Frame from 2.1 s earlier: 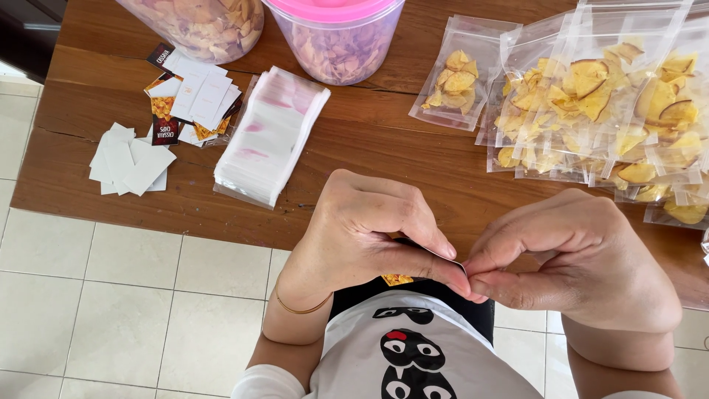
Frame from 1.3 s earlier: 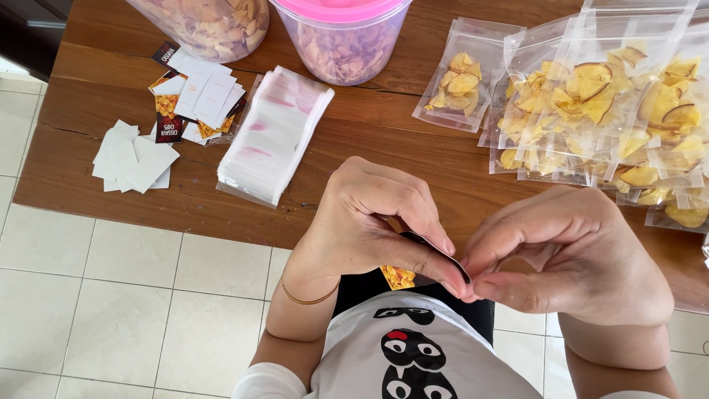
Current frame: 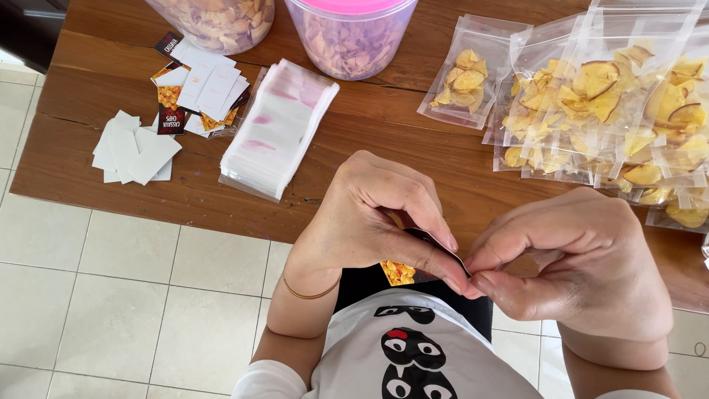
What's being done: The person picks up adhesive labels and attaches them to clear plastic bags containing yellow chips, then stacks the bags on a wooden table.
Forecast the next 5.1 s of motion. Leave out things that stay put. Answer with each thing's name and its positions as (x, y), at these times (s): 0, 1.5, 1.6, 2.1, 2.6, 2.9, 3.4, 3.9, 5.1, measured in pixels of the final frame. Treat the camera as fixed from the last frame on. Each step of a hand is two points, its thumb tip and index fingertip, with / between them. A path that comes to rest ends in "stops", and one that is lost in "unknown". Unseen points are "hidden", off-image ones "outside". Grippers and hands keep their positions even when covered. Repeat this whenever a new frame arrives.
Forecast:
cassava chips sticker label: (421, 255) (421, 249) (421, 250) (423, 253) (442, 186) (503, 195) (495, 202) (294, 163) (61, 214)
white sticker backing paper: hidden hidden hidden hidden hidden hidden hidden (339, 155) (135, 152)
left hand: (460, 284)/(449, 250) (457, 277)/(443, 239) (460, 280)/(445, 242) (457, 284)/(449, 243) (491, 255)/(478, 239) (480, 242)/(487, 229) (475, 245)/(474, 232) (282, 180)/(289, 180) (58, 242)/(53, 248)
right hand: (470, 276)/(475, 271) (468, 265)/(482, 271) (469, 264)/(485, 273) (470, 271)/(472, 277) (505, 227)/(507, 222) (496, 230)/(503, 227) (483, 240)/(487, 237) (308, 242)/(323, 146) (139, 166)/(129, 162)

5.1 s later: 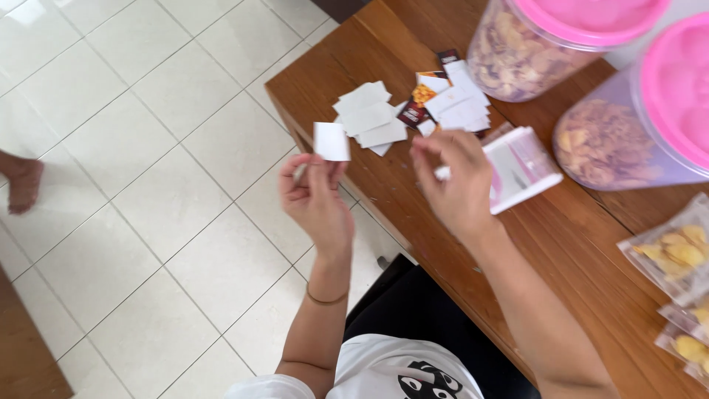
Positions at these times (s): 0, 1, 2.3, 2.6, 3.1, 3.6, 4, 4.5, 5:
cassava chips sticker label: (331, 141) outside outside outside outside outside outside outside outside
clear zip bag of yellow chips: (670, 241) (670, 241) outside outside outside outside (707, 245) (703, 242) (692, 254)
left hand: (314, 159)/(306, 160) outside outside outside outside outside (706, 291)/outside (705, 291)/outside (695, 289)/(706, 270)
right hand: (412, 147)/(414, 142) outside outside outside outside outside outside outside outside

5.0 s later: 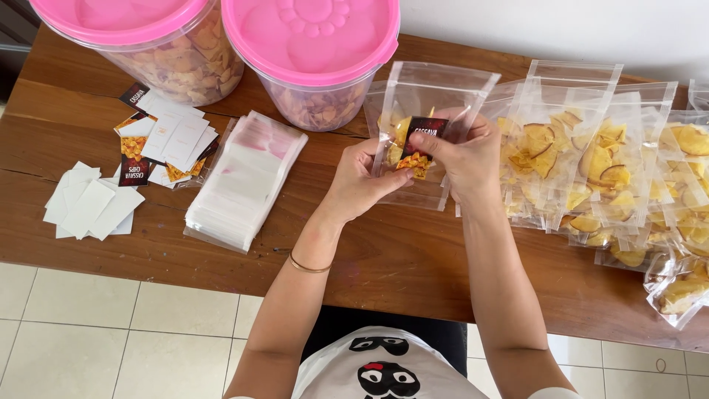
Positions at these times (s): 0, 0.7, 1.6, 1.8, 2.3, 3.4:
cassava chips sticker label: (420, 146) (399, 155) (398, 150) (397, 154) (403, 159) (424, 164)
clear zip bag of yellow chips: (427, 135) (403, 147) (404, 143) (403, 143) (409, 150) (427, 152)
left hand: (416, 175)/(412, 155) (391, 135)/(393, 147) (396, 138)/(395, 145) (396, 137)/(396, 142) (403, 148)/(396, 164) (422, 160)/(423, 157)
right hand: (405, 139)/(428, 117) (392, 136)/(406, 134) (369, 179)/(390, 136) (369, 200)/(387, 147) (416, 135)/(421, 157) (413, 202)/(426, 152)

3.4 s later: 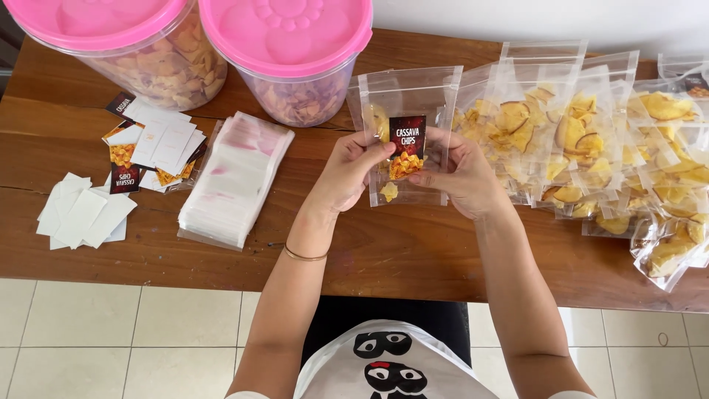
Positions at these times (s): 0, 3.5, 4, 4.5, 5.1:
cassava chips sticker label: (171, 145) (171, 145) (171, 145) (171, 145) (116, 159)
left hand: (404, 143)/(405, 141) (482, 248)/(474, 247) (199, 211)/(185, 197) (198, 155)/(154, 140) (124, 193)/(143, 168)
right hand: (399, 185)/(408, 136) (674, 159)/(680, 164) (318, 257)/(313, 256) (322, 247)/(318, 254) (320, 242)/(316, 249)

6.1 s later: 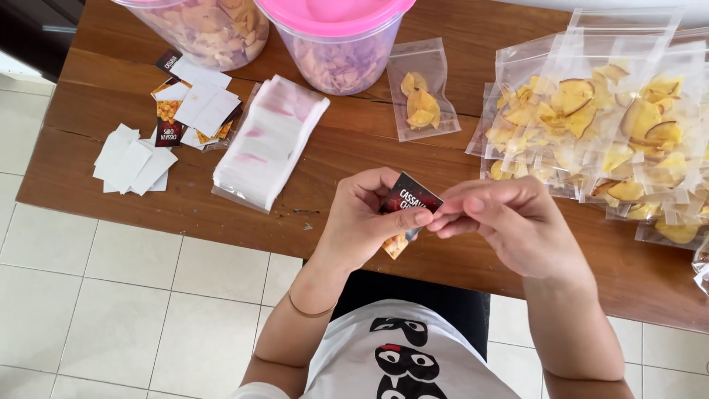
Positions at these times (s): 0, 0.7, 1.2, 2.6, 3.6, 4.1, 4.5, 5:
cassava chips sticker label: (405, 213) (410, 247) (405, 254) (391, 253) (388, 193) (315, 191) (151, 188) outside
white sticker backing paper: hidden hidden hidden hidden hidden (334, 187) (175, 181) (118, 157)
left hand: (434, 219)/(420, 203) (443, 270)/(434, 258) (447, 279)/(430, 270) (425, 278)/(417, 273) (416, 244)/(402, 220) (302, 204)/(305, 200) (159, 203)/(165, 199) outside
right hand: (468, 202)/(441, 210) (447, 267)/(449, 268) (442, 257)/(450, 270) (433, 280)/(430, 281) (437, 220)/(439, 222) (343, 192)/(341, 201) (162, 197)/(176, 179) (122, 137)/(125, 136)

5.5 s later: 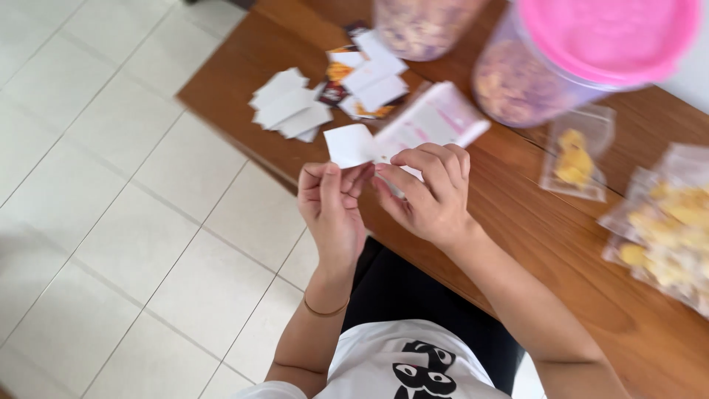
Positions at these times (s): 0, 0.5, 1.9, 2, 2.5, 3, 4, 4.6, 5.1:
cassava chips sticker label: (350, 145) outside (685, 258) (686, 258) outside outside (669, 232) (685, 242) (672, 251)
clear zip bag with a few yellow chips: (577, 153) (577, 153) (655, 207) (656, 209) (674, 219) (678, 222) (636, 208) (651, 217) (648, 228)
left hand: (333, 164)/(335, 176) (600, 177)/(591, 165) (673, 266)/outside (668, 267)/(703, 221) outside (697, 309)/outside (669, 217)/(651, 241) (708, 237)/(689, 251) (664, 294)/(666, 257)
right hand: (377, 174)/(377, 165) outside outside outside outside outside (647, 247)/(674, 226) (680, 265)/(683, 246) (662, 224)/(681, 235)

